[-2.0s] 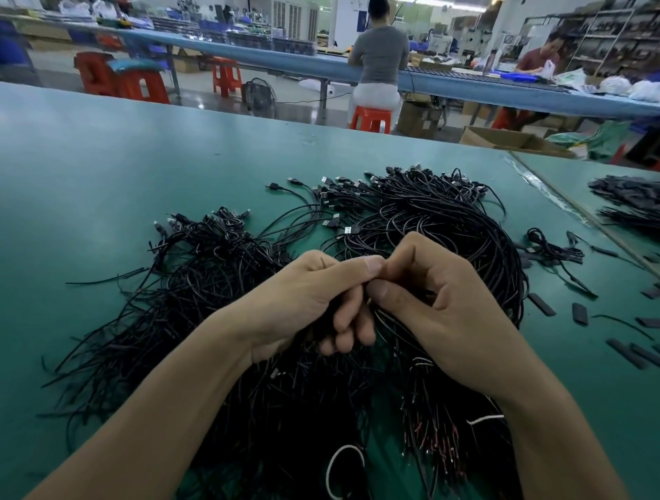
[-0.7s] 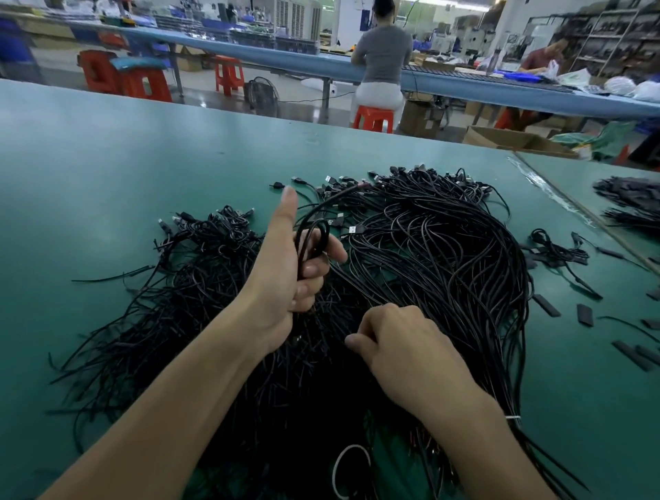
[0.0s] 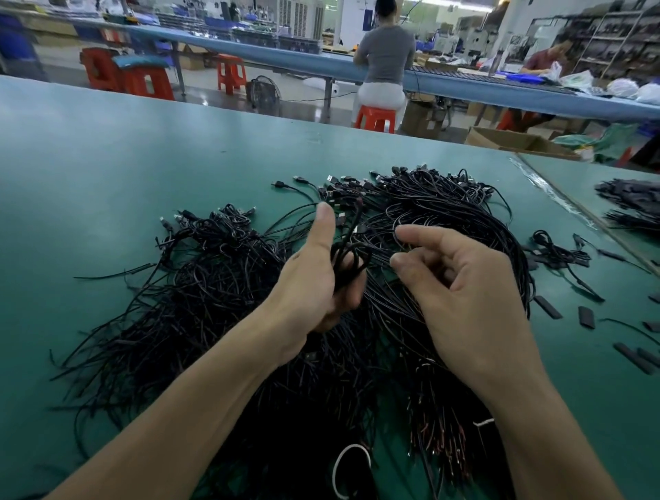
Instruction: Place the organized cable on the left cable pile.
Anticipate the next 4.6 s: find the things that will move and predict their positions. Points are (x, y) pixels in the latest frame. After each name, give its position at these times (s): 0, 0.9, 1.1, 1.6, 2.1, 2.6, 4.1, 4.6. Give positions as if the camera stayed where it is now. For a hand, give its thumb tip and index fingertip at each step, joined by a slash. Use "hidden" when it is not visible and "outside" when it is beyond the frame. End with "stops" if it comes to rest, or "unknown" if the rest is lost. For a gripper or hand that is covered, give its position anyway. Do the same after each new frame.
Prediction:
black USB cable: (348, 263) (347, 264) (345, 268) (342, 302) (341, 300) (354, 319) (363, 306) (365, 302)
black twist tie: (369, 248) (360, 272) (352, 277) hidden hidden hidden hidden hidden
left hand: (332, 202)/(356, 296) (331, 205)/(386, 255) (327, 207)/(353, 284) (349, 233)/(340, 294) (363, 201)/(344, 289) (412, 380)/(396, 353) (361, 318)/(408, 308) (378, 306)/(410, 306)
right hand: (392, 255)/(386, 237) (370, 281)/(362, 284) (360, 282)/(344, 287) (351, 300)/(346, 302) (368, 277)/(357, 282) (358, 299)/(353, 308) (367, 292)/(355, 280) (376, 271)/(367, 279)

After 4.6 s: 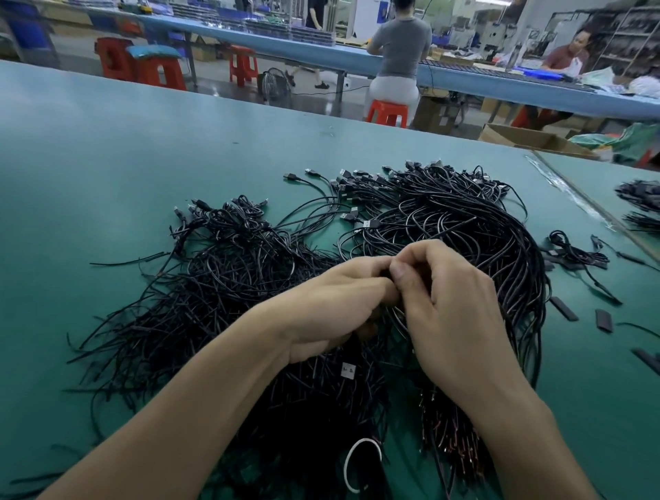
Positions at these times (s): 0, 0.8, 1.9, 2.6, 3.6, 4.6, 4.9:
black USB cable: (382, 294) (385, 251) (364, 262) (414, 228) (410, 231) (301, 210) (259, 217)
left hand: (394, 299)/(428, 299) (383, 222)/(410, 253) (367, 198)/(379, 244) (420, 249)/(407, 240) (414, 257)/(393, 245) (304, 209)/(314, 197) (237, 229)/(258, 197)
right hand: (393, 263)/(384, 271) (396, 251)/(392, 258) (367, 259)/(357, 275) (413, 244)/(402, 257) (418, 246)/(408, 255) (401, 268)/(396, 262) (421, 288)/(433, 254)

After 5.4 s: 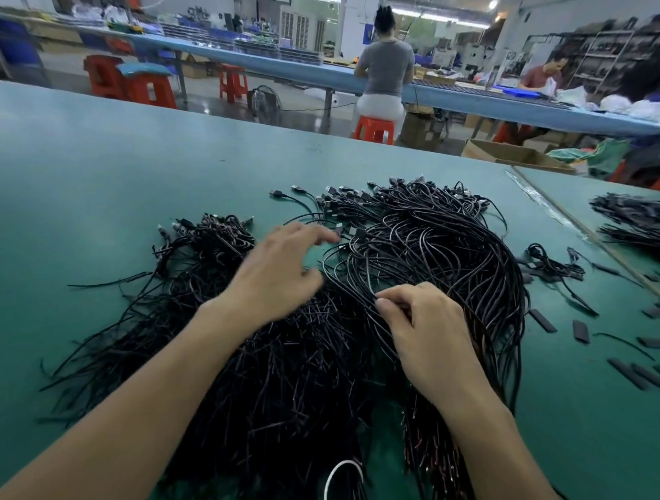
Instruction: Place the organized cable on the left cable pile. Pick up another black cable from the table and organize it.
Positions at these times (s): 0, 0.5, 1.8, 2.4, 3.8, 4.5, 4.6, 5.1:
black USB cable: hidden (366, 255) (395, 262) (320, 297) (344, 315) (330, 276) (346, 313) (332, 329)
left hand: (317, 267)/(339, 232) (324, 226)/(321, 235) (368, 272)/(316, 325) (318, 223)/(354, 251) (379, 251)/(361, 345) (343, 236)/(364, 253) (364, 256)/(371, 311) (373, 267)/(327, 319)
right hand: (382, 295)/(373, 290) (407, 272)/(395, 266) (473, 236)/(449, 253) (337, 318)/(332, 338) (349, 296)/(365, 312) (335, 314)/(333, 327) (343, 313)/(346, 335) (363, 299)/(365, 297)

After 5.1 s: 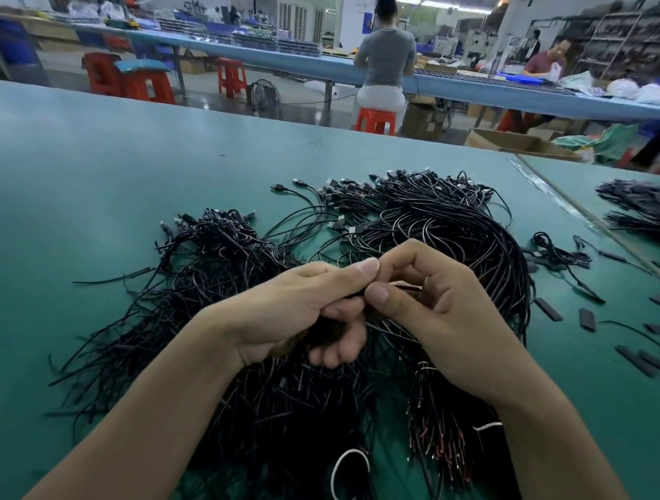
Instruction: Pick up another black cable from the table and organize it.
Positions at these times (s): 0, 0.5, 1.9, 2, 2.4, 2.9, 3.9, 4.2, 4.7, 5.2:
black USB cable: (335, 320) (346, 310) (360, 286) (360, 286) (348, 264) (345, 266) (346, 322) (354, 323) (363, 288) (336, 273)
black twist tie: hidden hidden (374, 259) (334, 259) (327, 256) (322, 257) hidden hidden hidden hidden
left hand: (375, 256)/(330, 309) (376, 251)/(411, 300) (376, 257)/(362, 262) (383, 270)/(385, 249) (330, 208)/(370, 267) (324, 210)/(373, 248) (407, 266)/(375, 319) (411, 378)/(407, 353) (374, 282)/(385, 272) (365, 234)/(352, 245)
right hand: (366, 288)/(368, 287) (357, 275)/(369, 278) (377, 263)/(375, 266) (372, 267)/(357, 266) (351, 290)/(348, 277) (351, 277)/(343, 290) (365, 291)/(356, 288) (359, 306)/(348, 294) (382, 264)/(375, 268) (334, 280)/(325, 305)

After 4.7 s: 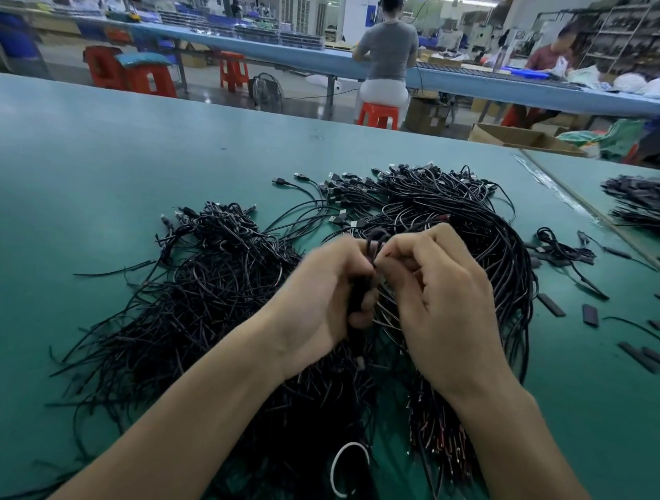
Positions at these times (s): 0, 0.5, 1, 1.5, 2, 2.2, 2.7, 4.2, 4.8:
black USB cable: (364, 280) (337, 264) (393, 244) (368, 261) (376, 262) (370, 257) (389, 241) hidden hidden
black USB cable: hidden hidden hidden hidden hidden hidden hidden (344, 249) (396, 176)
left hand: (375, 274)/(386, 264) (366, 225)/(353, 236) (388, 257)/(374, 245) (365, 223)/(387, 231) (361, 254)/(368, 241) (333, 217)/(362, 214) (404, 279)/(378, 261) (306, 207)/(309, 236) (341, 246)/(318, 256)
right hand: (383, 256)/(377, 260) (335, 272)/(326, 296) (395, 248)/(390, 260) (372, 255)/(373, 275) (375, 256)/(369, 273) (369, 262)/(366, 279) (396, 250)/(391, 275) (387, 253)/(401, 284) (418, 250)/(379, 225)

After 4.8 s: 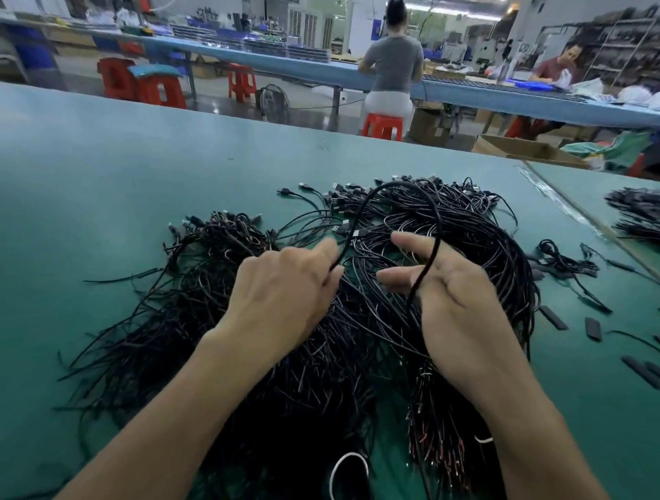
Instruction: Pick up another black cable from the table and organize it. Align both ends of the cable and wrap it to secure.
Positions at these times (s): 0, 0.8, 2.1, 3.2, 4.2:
black USB cable: (397, 191) (352, 281) (352, 312) (302, 267) (360, 330)
left hand: (343, 258)/(320, 268) (376, 285)/(337, 287) (380, 269)/(362, 347) (303, 181)/(319, 215) (381, 263)/(345, 328)
right hand: (419, 263)/(380, 239) (372, 274)/(368, 298) (367, 279)/(379, 289) (338, 297)/(327, 322) (359, 290)/(375, 300)

